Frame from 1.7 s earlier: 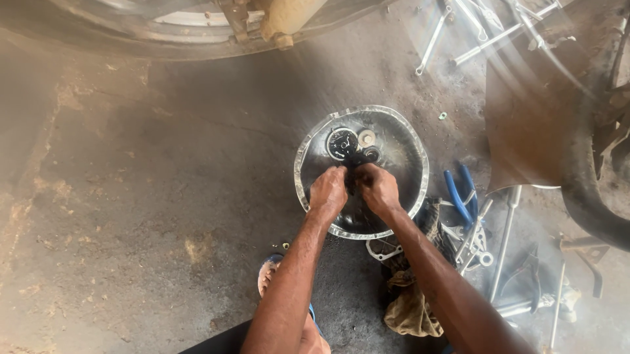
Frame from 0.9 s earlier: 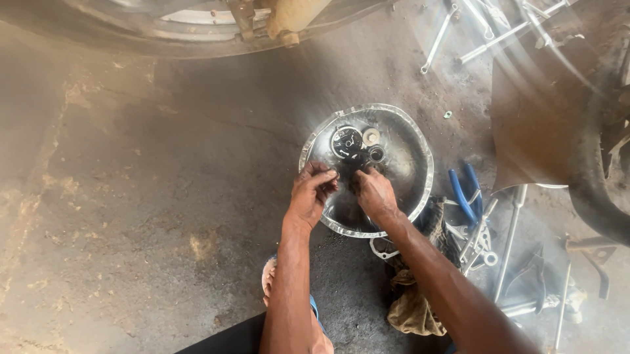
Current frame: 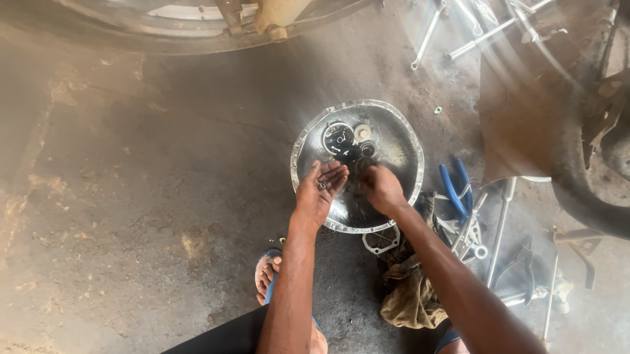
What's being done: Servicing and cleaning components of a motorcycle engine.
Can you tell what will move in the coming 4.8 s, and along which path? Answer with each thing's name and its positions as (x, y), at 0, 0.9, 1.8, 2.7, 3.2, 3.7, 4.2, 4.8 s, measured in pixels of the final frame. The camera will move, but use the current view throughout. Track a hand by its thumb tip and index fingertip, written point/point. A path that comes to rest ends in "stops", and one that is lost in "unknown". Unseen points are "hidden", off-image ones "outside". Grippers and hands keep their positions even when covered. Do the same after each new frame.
dirty olive-brown rag: (411, 297) (411, 297) (411, 297) (411, 297) (411, 297) (411, 297) (434, 281) (496, 344)
left hand: (315, 162)/(335, 165) (304, 160)/(338, 159) (326, 160)/(331, 179) (333, 153)/(335, 161) (332, 154)/(337, 158) (346, 159)/(350, 164) (420, 264)/(412, 251) (477, 280)/(457, 274)
right hand: (363, 185)/(361, 177) (353, 196)/(347, 182) (361, 168)/(364, 141) (367, 169)/(379, 156) (364, 167)/(372, 158) (370, 174)/(371, 169) (447, 243)/(446, 239) (467, 285)/(460, 281)

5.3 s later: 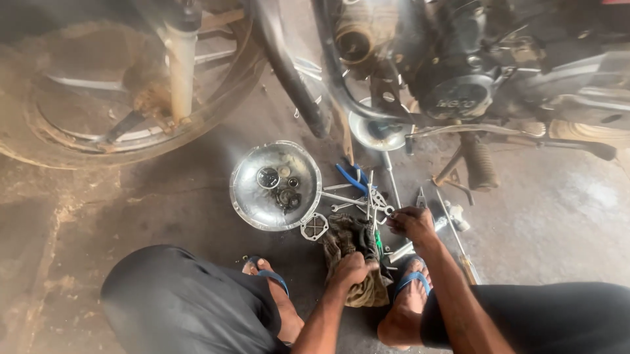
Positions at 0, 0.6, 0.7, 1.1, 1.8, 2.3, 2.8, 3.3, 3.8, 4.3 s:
dirty olive-brown rag: (354, 258) (353, 271) (353, 271) (353, 271) (353, 271) (353, 271) (353, 271) (353, 271) (349, 275) (443, 211)
left hand: (376, 261)/(364, 264) (328, 233)/(335, 235) (324, 234)/(328, 236) (321, 231)/(320, 230) (323, 240)/(315, 229) (319, 242)/(313, 233) (306, 249)/(305, 244) (303, 247)/(302, 238) (315, 234)/(311, 229) (440, 184)/(421, 180)
right hand: (395, 216)/(391, 214) (349, 236)/(346, 227) (359, 235)/(356, 229) (366, 252)/(366, 248) (363, 256)/(366, 253) (358, 236)/(360, 232) (331, 217)/(328, 209) (334, 219)/(331, 219) (364, 285)/(358, 272) (435, 192)/(436, 169)

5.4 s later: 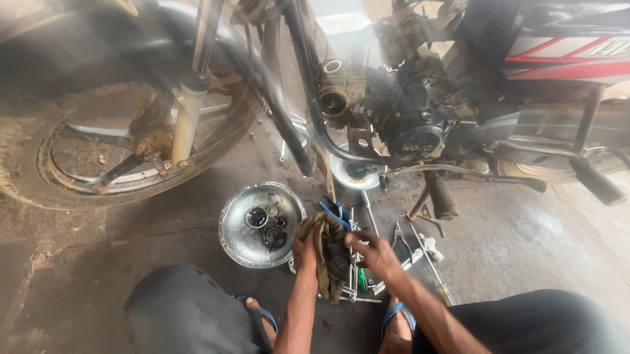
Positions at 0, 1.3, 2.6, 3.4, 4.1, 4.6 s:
dirty olive-brown rag: (331, 251) (360, 321) (360, 321) (360, 321) (354, 247) (361, 243)
left hand: (321, 221)/(321, 219) (360, 279)/(350, 281) (352, 261)/(345, 263) (296, 210)/(297, 207) (362, 240)/(338, 225) (356, 229)/(344, 223)
right hand: (347, 240)/(346, 235) (347, 118)/(349, 116) (359, 187)/(365, 188) (339, 255)/(334, 251) (363, 232)/(356, 235) (368, 239)/(356, 239)

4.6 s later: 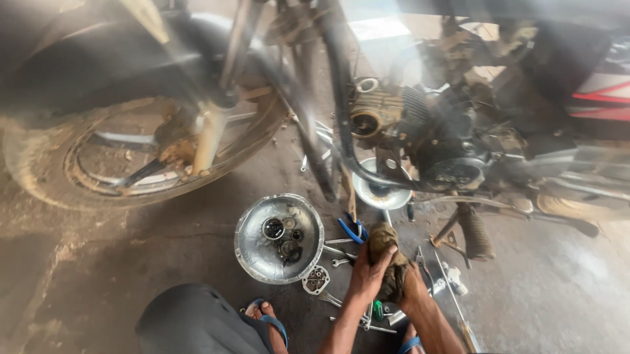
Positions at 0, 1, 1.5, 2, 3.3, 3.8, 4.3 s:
dirty olive-brown rag: (387, 258) (363, 301) (372, 315) stops
left hand: (386, 247)/(372, 237) (344, 272)/(344, 275) (376, 276)/(374, 274) (359, 223)/(349, 226) (317, 218)/(321, 197) stops
right hand: (396, 255)/(382, 254) (362, 284)/(359, 281) (371, 309)/(375, 299) (364, 291)/(360, 273) (393, 315)/(392, 299) (390, 314)/(381, 298) (386, 317)/(378, 305)

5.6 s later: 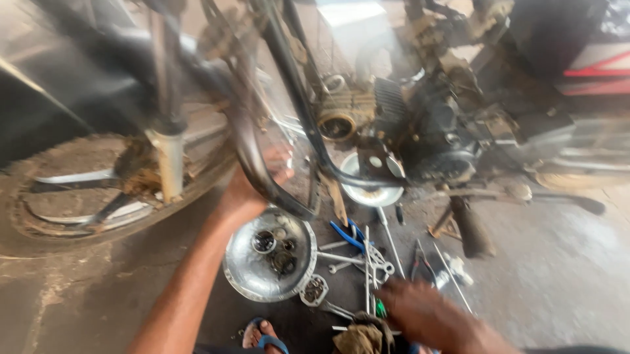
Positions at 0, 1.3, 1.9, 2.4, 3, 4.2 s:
left hand: (295, 173)/(288, 153) (320, 118)/(319, 111) (322, 123)/(321, 117) (330, 118)/(323, 124) (322, 124)/(318, 128) (311, 115)/(309, 126)
right hand: (393, 320)/(382, 299) (343, 148)/(343, 126) (343, 149)/(342, 120) (341, 130)/(338, 132) (346, 144)/(344, 113) (328, 159)/(322, 127)

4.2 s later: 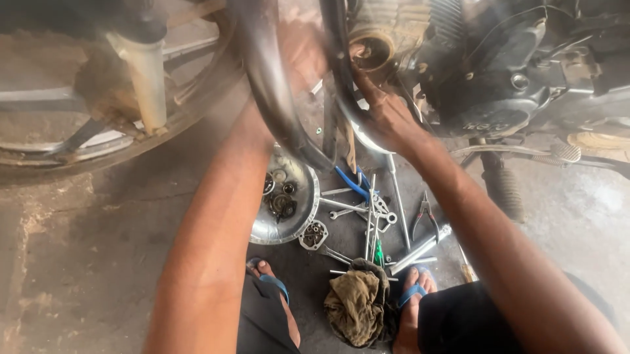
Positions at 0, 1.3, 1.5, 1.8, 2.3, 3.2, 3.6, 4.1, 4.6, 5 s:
dark needle-nose pliers: (425, 211) (419, 215) (402, 225) (368, 174) (361, 95) (353, 88) (352, 83) (364, 93) (369, 88) (377, 91)
left hand: (330, 35)/(324, 51) (340, 39)/(323, 56) (343, 39)/(325, 63) (342, 47)/(326, 63) (339, 51)/(329, 62) (335, 53)/(325, 68) (335, 58)/(329, 73) (334, 68)/(331, 77) (342, 59)/(341, 49) (327, 48)/(328, 40)
right hand: (346, 103)/(346, 56) (415, 226)/(430, 221) (407, 214)/(401, 213) (366, 166)/(359, 173) (353, 96)/(350, 105) (345, 91)/(342, 100) (346, 84)/(341, 95) (356, 105)/(355, 113) (367, 79)/(362, 90) (375, 78)/(364, 87)

